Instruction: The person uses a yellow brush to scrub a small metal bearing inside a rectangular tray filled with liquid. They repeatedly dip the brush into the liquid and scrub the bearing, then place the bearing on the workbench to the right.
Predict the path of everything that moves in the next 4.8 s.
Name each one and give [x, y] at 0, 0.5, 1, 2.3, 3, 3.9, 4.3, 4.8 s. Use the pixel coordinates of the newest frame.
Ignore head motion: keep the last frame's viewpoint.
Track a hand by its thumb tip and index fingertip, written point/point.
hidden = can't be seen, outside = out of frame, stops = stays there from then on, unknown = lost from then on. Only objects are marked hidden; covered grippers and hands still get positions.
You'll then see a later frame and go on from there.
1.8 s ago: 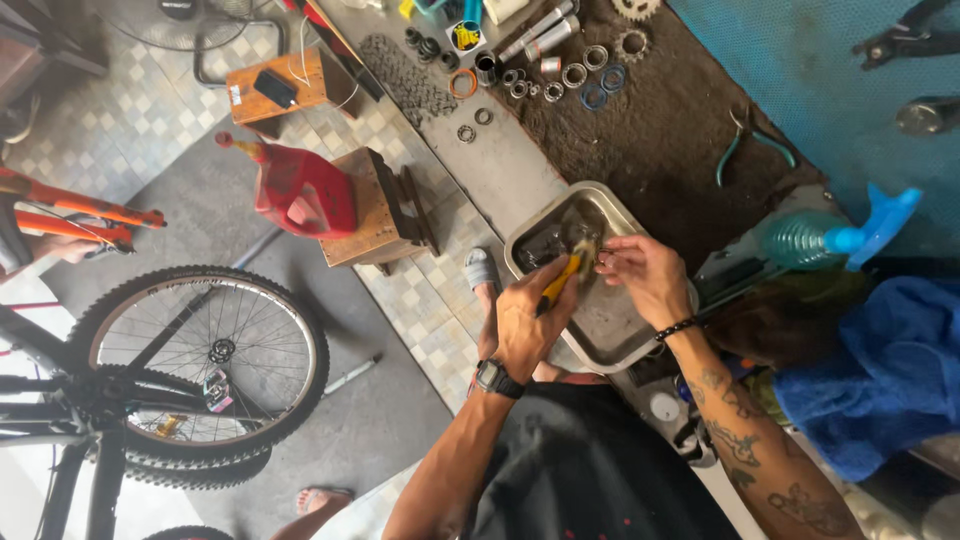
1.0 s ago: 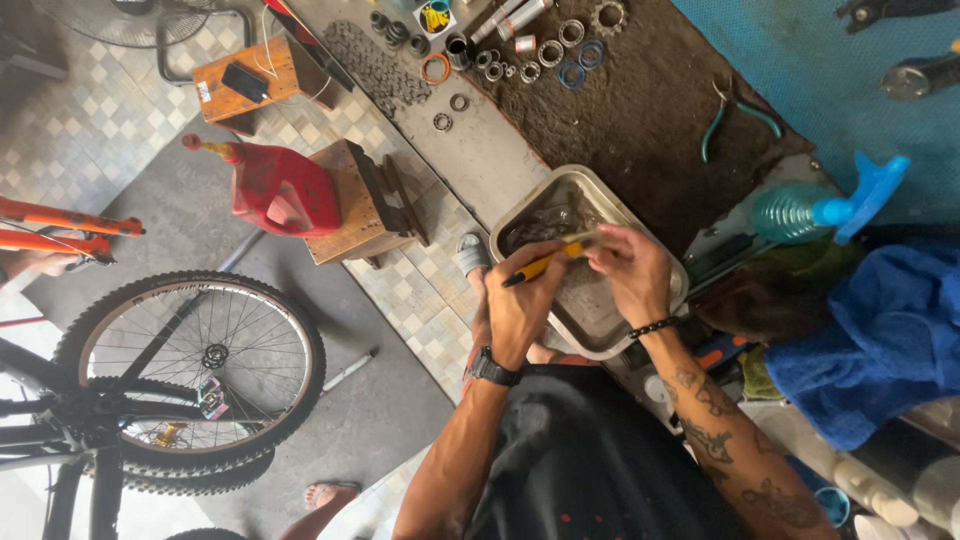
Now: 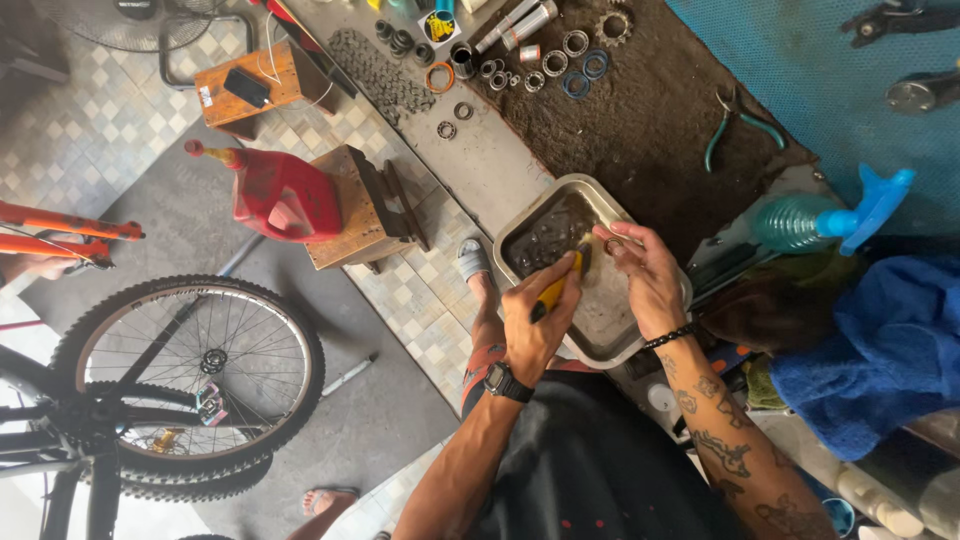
yellow-handled brush: [558, 285] [557, 267] [563, 292] [561, 298] [545, 277] [535, 268] [538, 269] [558, 270]
thin metal bearing ring: [612, 245] [606, 242] [608, 234] hidden [600, 256] [602, 268] [613, 260] [608, 253]
left hand: [580, 278]/[578, 249] [563, 268]/[557, 238] [576, 286]/[566, 256] [567, 301]/[582, 273] [561, 274]/[561, 249] [545, 270]/[542, 245] [552, 277]/[549, 249] [561, 285]/[564, 258]
right hand: [614, 247]/[611, 225] [616, 243]/[617, 228] [605, 242]/[610, 222] [591, 277]/[604, 254] [604, 260]/[604, 240] [610, 258]/[619, 244] [603, 266]/[611, 253] [601, 270]/[607, 245]

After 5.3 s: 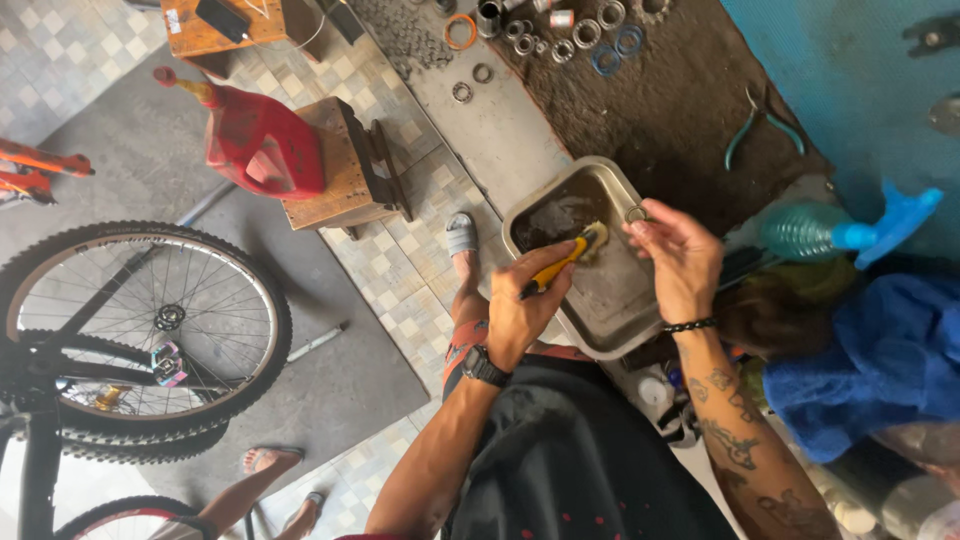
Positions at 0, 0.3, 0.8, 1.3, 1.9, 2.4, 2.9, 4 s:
yellow-handled brush: [561, 262] [569, 273] [545, 233] [571, 264] [596, 286] [587, 287] [590, 287] [579, 270]
thin metal bearing ring: [636, 214] [597, 108] hidden hidden hidden hidden hidden hidden
small dark metal bearing ring: hidden hidden hidden [609, 263] [624, 244] [617, 251] [616, 256] [608, 250]
left hand: [574, 271]/[573, 245] [575, 280]/[573, 255] [558, 237]/[548, 216] [589, 257]/[573, 250] [607, 281]/[602, 252] [599, 286]/[596, 257] [603, 289]/[605, 259] [585, 264]/[578, 251]
right hand: [638, 228]/[643, 210] [610, 115]/[613, 108] [597, 174]/[601, 167] [610, 265]/[621, 252] [627, 253]/[626, 230] [625, 259]/[625, 231] [619, 267]/[619, 247] [623, 254]/[625, 230]

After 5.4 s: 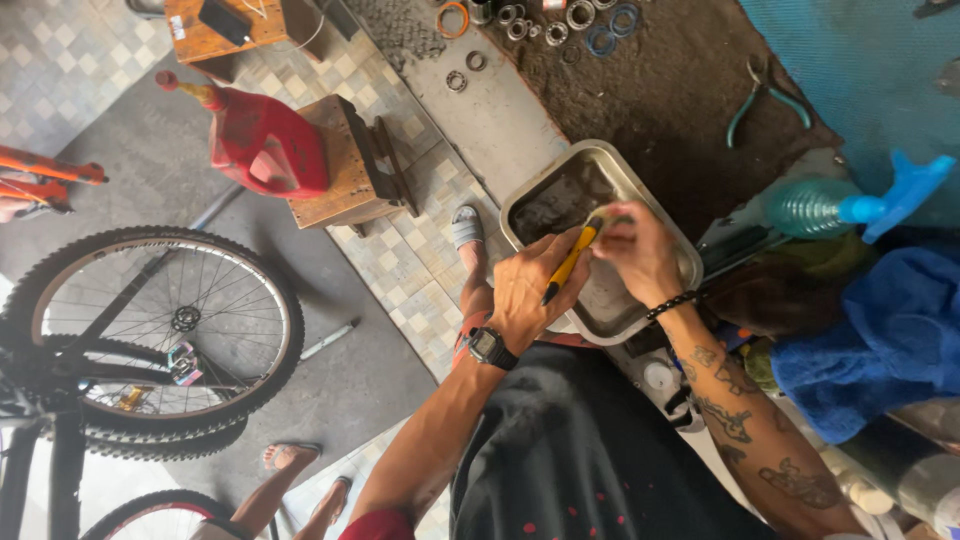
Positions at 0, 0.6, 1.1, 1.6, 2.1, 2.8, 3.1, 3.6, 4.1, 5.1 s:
yellow-handled brush: [573, 258] [565, 237] [571, 249] [561, 228] [555, 252] [565, 246] [551, 246] [563, 244] [555, 257] [559, 234]
small dark metal bearing ring: [603, 225] [601, 228] [601, 224] [604, 217] [599, 219] [607, 209] [608, 212] [607, 204] [600, 212] hidden
left hand: [583, 259]/[580, 231] [572, 241]/[564, 221] [583, 249]/[579, 227] [572, 235]/[562, 218] [574, 240]/[567, 223] [577, 236]/[569, 216] [570, 237]/[564, 222] [575, 233]/[569, 219] [566, 246]/[560, 225] [568, 236]/[562, 227]
right hand: [600, 243]/[609, 215] [609, 230]/[616, 199] [610, 236]/[617, 205] [615, 224]/[613, 201] [608, 220]/[617, 201] [611, 214]/[620, 194] [612, 212]/[625, 194] [619, 211]/[628, 189] [617, 227]/[615, 208] [507, 91]/[503, 68]

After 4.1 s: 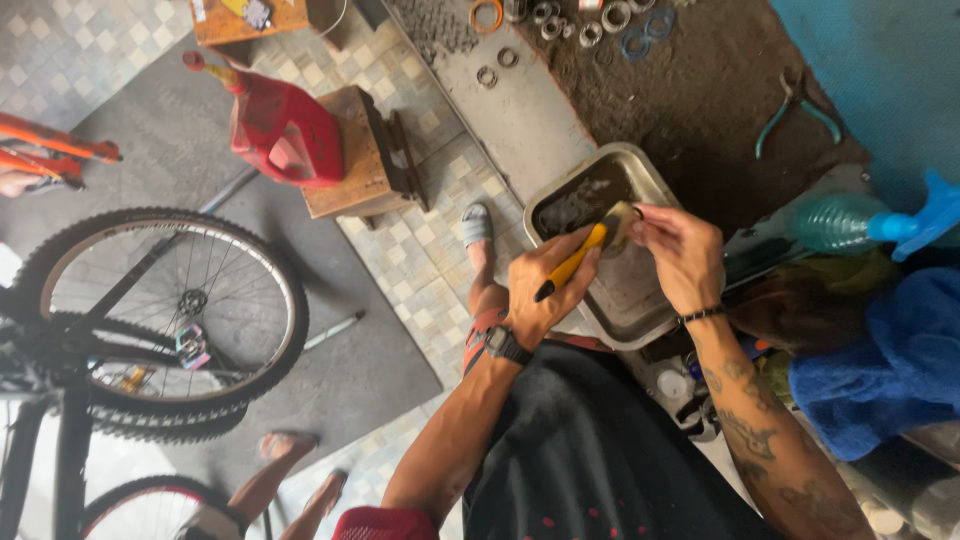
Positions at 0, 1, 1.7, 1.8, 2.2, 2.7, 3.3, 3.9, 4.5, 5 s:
yellow-handled brush: [581, 256] [583, 232] [583, 224] [580, 218] [627, 268] [622, 258] [615, 245] [617, 252] [602, 250] [600, 245]
small dark metal bearing ring: [634, 214] hidden hidden hidden [655, 51] stops
caged ball bearing: [486, 75] [486, 75] [637, 220] [637, 232] [667, 263] [662, 261] [665, 247] [651, 250] [669, 233] [664, 231]
left hand: [593, 246]/[588, 224] [594, 235]/[586, 225] [587, 230]/[591, 198] [593, 222]/[593, 196] [644, 266]/[644, 244] [650, 267]/[652, 249] [652, 246]/[651, 223] [655, 261]/[655, 244] [633, 250]/[630, 234] [640, 243]/[637, 224]
right hand: [641, 228]/[641, 208] [537, 80]/[535, 57] [645, 218]/[649, 204] [644, 239]/[650, 221] [638, 266]/[650, 242] [645, 267]/[660, 242] [644, 260]/[661, 234] [638, 263]/[652, 237] [655, 249]/[670, 223] [652, 247]/[667, 223]

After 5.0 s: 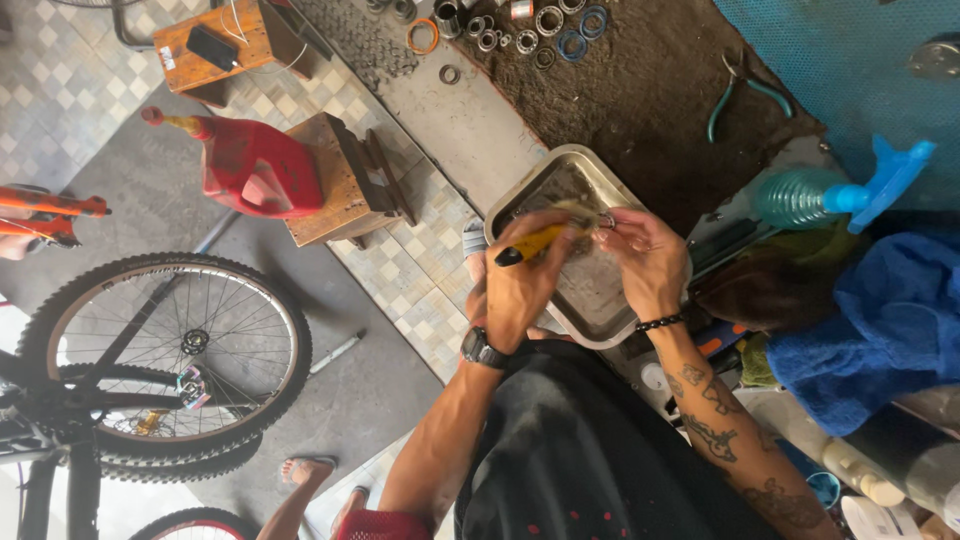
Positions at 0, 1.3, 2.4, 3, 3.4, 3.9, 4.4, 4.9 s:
yellow-handled brush: [535, 241] [541, 249] [539, 233] [547, 242] [546, 236] [543, 238] [557, 249] [541, 232]
caged ball bearing: [606, 220] [600, 239] [593, 235] [607, 229] [601, 233] [611, 231] [610, 247] [605, 232]
left hand: [572, 235]/[567, 217] [576, 242]/[575, 226] [571, 243]/[568, 228] [589, 240]/[584, 224] [581, 240]/[578, 225] [579, 233]/[573, 216] [586, 240]/[584, 227] [582, 239]/[580, 225]
right hand: [600, 238]/[613, 212] [591, 248]/[602, 222] [588, 252]/[597, 229] [595, 242]/[605, 213] stops

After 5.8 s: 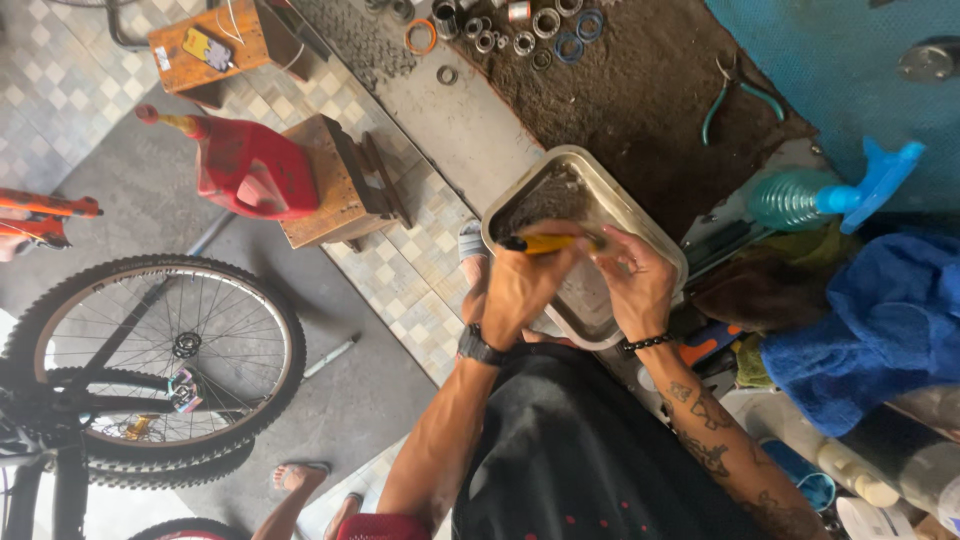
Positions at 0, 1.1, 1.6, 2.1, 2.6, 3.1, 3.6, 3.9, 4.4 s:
yellow-handled brush: [546, 243] [545, 236] [564, 242] [544, 231] [550, 246] [542, 235] [554, 241] [566, 240] [580, 261]
caged ball bearing: [598, 243] [604, 230] [621, 241] [606, 235] [608, 244] [603, 238] [609, 234] [607, 230] [608, 242]

